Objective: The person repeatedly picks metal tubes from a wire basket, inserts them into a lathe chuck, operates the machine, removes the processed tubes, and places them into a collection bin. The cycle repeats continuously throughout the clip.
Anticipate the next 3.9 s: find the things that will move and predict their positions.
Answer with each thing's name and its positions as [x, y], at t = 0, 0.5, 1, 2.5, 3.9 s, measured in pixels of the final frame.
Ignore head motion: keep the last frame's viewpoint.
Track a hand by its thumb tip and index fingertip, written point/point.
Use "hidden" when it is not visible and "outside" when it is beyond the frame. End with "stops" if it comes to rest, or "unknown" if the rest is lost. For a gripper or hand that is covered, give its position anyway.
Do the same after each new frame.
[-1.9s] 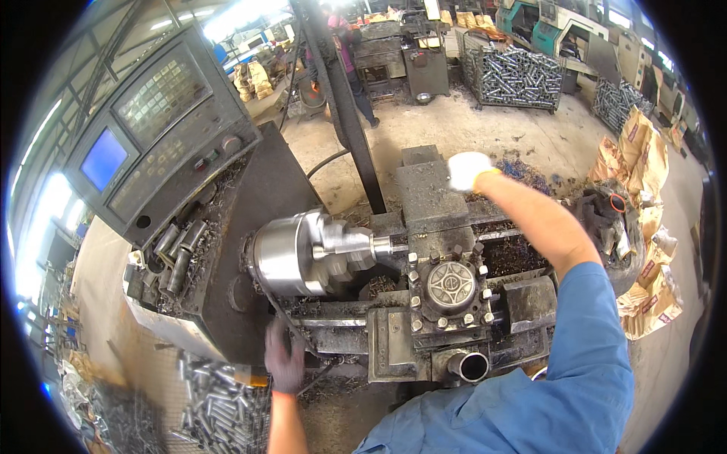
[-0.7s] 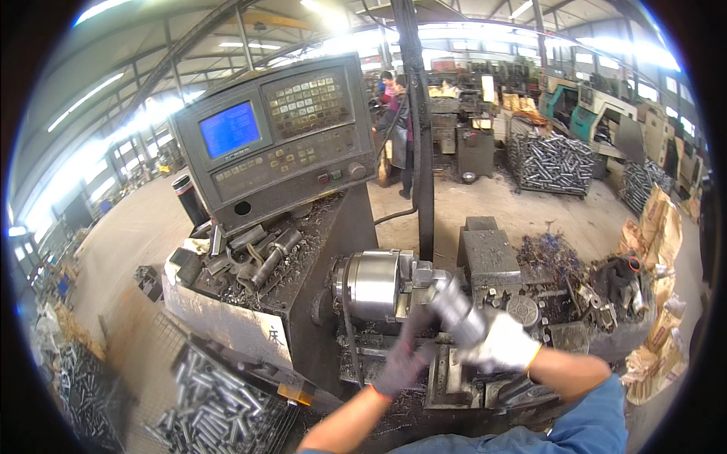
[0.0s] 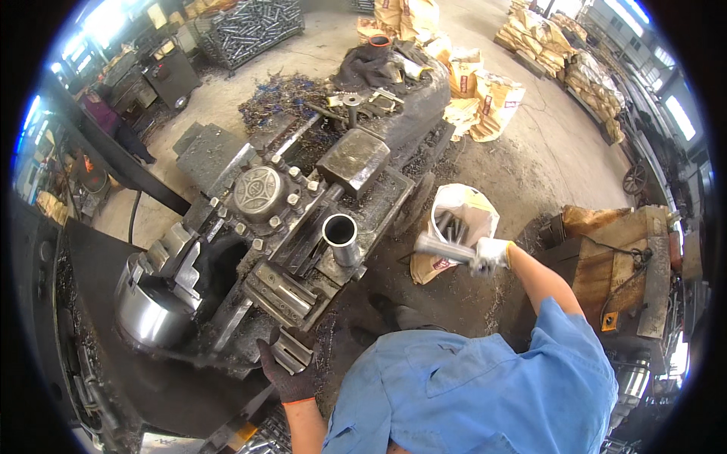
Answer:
flared steel tube: [343, 241] [326, 296] [237, 345] [191, 235] hidden
curved steel half sleeve: [291, 352] [321, 343] [261, 339] [192, 252] hidden
curved steel half sleeve: [284, 292] [284, 292] [245, 314] hidden hidden
left hand: [254, 343]/[279, 325] [281, 331]/[296, 315] [206, 351]/[216, 317] [265, 436]/[266, 431] [561, 383]/[557, 375]
right hand: [467, 274]/[469, 271] [334, 303]/[309, 289] [256, 319]/[252, 285] [202, 223]/[174, 202] [360, 386]/[355, 389]

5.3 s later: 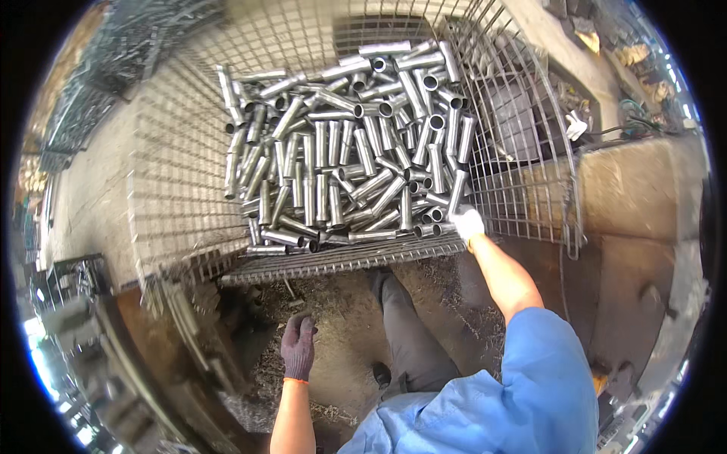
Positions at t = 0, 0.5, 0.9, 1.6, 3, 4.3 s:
flared steel tube: hidden [437, 216] [354, 256] [358, 432] outside outside
flared steel tube: [436, 168] [436, 168] [441, 171] [340, 311] outside outside
left hand: [306, 323]/[307, 317] [406, 229]/[389, 192] [366, 266]/[354, 253] [367, 428]/[365, 432] outside outside
right hand: [447, 217]/[452, 214] [439, 193]/[451, 193] [433, 189]/[452, 184] [371, 328]/[356, 287] outside outside

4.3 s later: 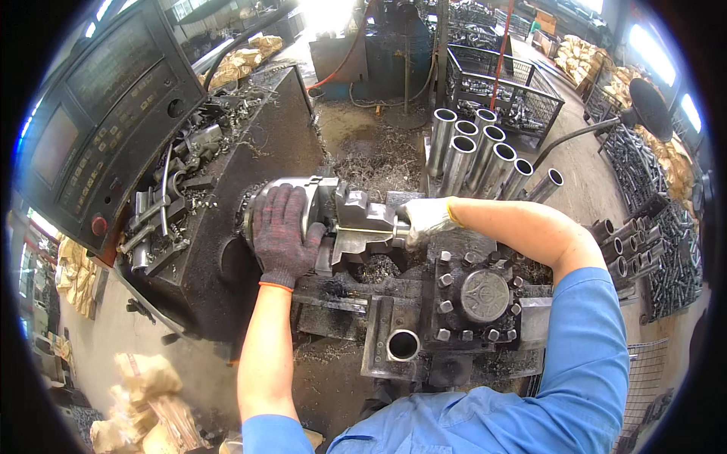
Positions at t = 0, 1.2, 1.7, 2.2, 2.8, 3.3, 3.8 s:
flared steel tube: [401, 350] [401, 350] [401, 350] [401, 350] [370, 334] [332, 362] [394, 297]
flared steel tube: [392, 233] [464, 204] [363, 395] [390, 394] [463, 382] stops
curved steel half sleeve: hidden [471, 208] [368, 386] [345, 377] [358, 326] [330, 362] [417, 305]
curved steel half sleeve: hidden [475, 194] [376, 388] [376, 373] [376, 373] [350, 365] [425, 301]
left hand: [316, 227]/[300, 193] [349, 235]/[347, 209] [356, 365]/[362, 340] [329, 350]/[353, 348] [354, 318]/[347, 294] [295, 329]/[338, 322] [396, 308]/[399, 295]
right hand: [412, 249]/[398, 233] [487, 237]/[497, 198] [373, 399]/[374, 391] [392, 413]/[388, 386] [411, 401]/[418, 385] [362, 374]/[377, 344] [437, 329]/[429, 246]

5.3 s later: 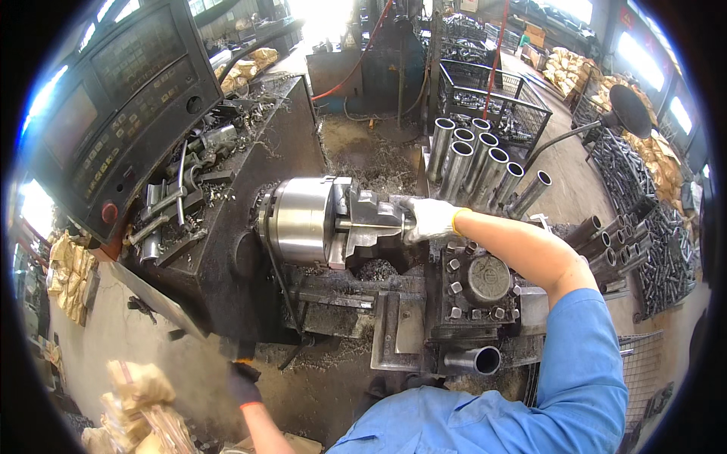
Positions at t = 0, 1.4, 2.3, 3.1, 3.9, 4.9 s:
left hand: [226, 359]/[240, 366] [362, 435]/[356, 427] outside unknown
right hand: [407, 240]/[401, 210] [466, 360]/[476, 331] outside unknown

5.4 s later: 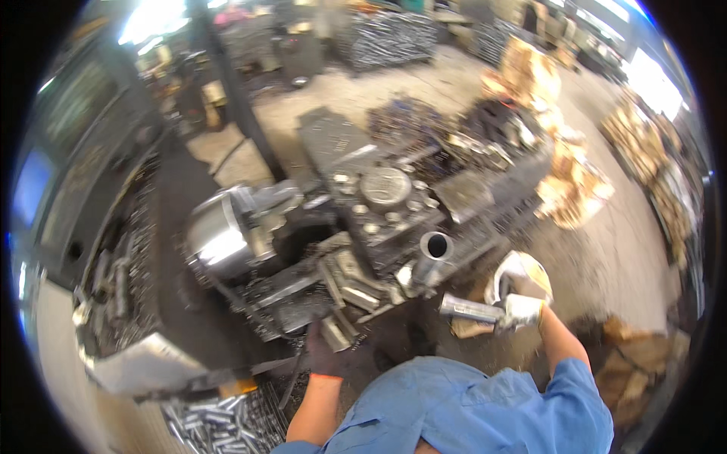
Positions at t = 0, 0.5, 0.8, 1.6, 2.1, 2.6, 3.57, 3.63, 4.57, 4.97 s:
curved steel half sleeve: [338, 331] [371, 330] [342, 333] [321, 173] [292, 210] hidden hidden hidden hidden hidden
curved steel half sleeve: [359, 295] [359, 295] [359, 285] [315, 167] [289, 204] hidden hidden hidden hidden hidden
flared steel tube: [429, 259] [426, 261] [340, 333] [315, 168] [306, 198] [303, 196] [303, 196] [303, 196] hidden hidden
left hand: [312, 315]/[338, 307] [342, 310]/[375, 305] [324, 308]/[344, 303] [281, 328]/[286, 315] [246, 409]/[257, 404] [248, 405]/[244, 404] [302, 357]/[292, 357] [326, 399]/[319, 399] [580, 427]/[587, 423] outside
right hand: [494, 332]/[493, 322] [419, 286]/[420, 266] [371, 309]/[368, 288] [337, 166]/[318, 151] [332, 202]/[333, 189] [322, 184]/[298, 158] [375, 327]/[362, 327] [366, 337]/[355, 337] outside outside

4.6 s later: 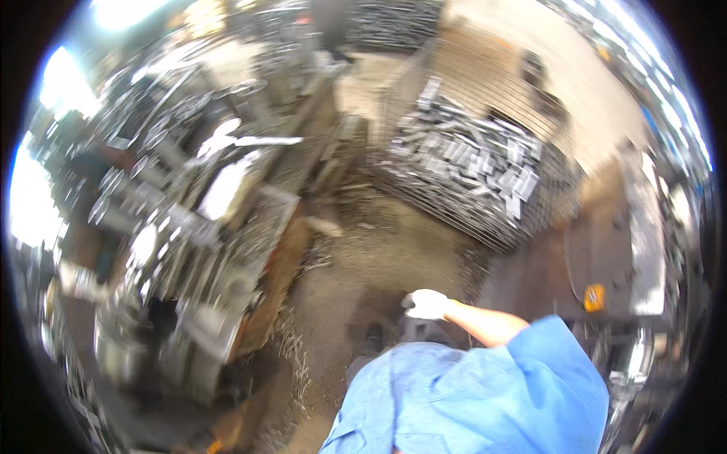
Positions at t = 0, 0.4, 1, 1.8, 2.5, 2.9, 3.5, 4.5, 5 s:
flared steel tube: hidden hidden hidden hidden hidden [131, 288] [131, 288] [136, 292] [142, 270]
flared steel tube: hidden hidden [493, 145] [495, 145] [299, 284] [191, 355] [165, 326] stops
flared steel tube: hidden hidden hidden [505, 162] [347, 173] [234, 254] [181, 289] stops
left hand: [221, 415]/[214, 419] [307, 316]/[310, 317] [380, 95]/[368, 73] [380, 92]/[369, 77] [327, 285]/[304, 282] [213, 339]/[201, 343] [171, 348]/[137, 343] [127, 336]/[100, 330] [122, 333]/[98, 328]
right hand: [408, 315]/[406, 306] [442, 251]/[446, 248] [488, 152]/[503, 161] [502, 159]/[503, 161] [383, 160]/[367, 157] [261, 282]/[241, 268] [172, 243]/[166, 239] [155, 286]/[157, 282] [163, 259]/[161, 246]

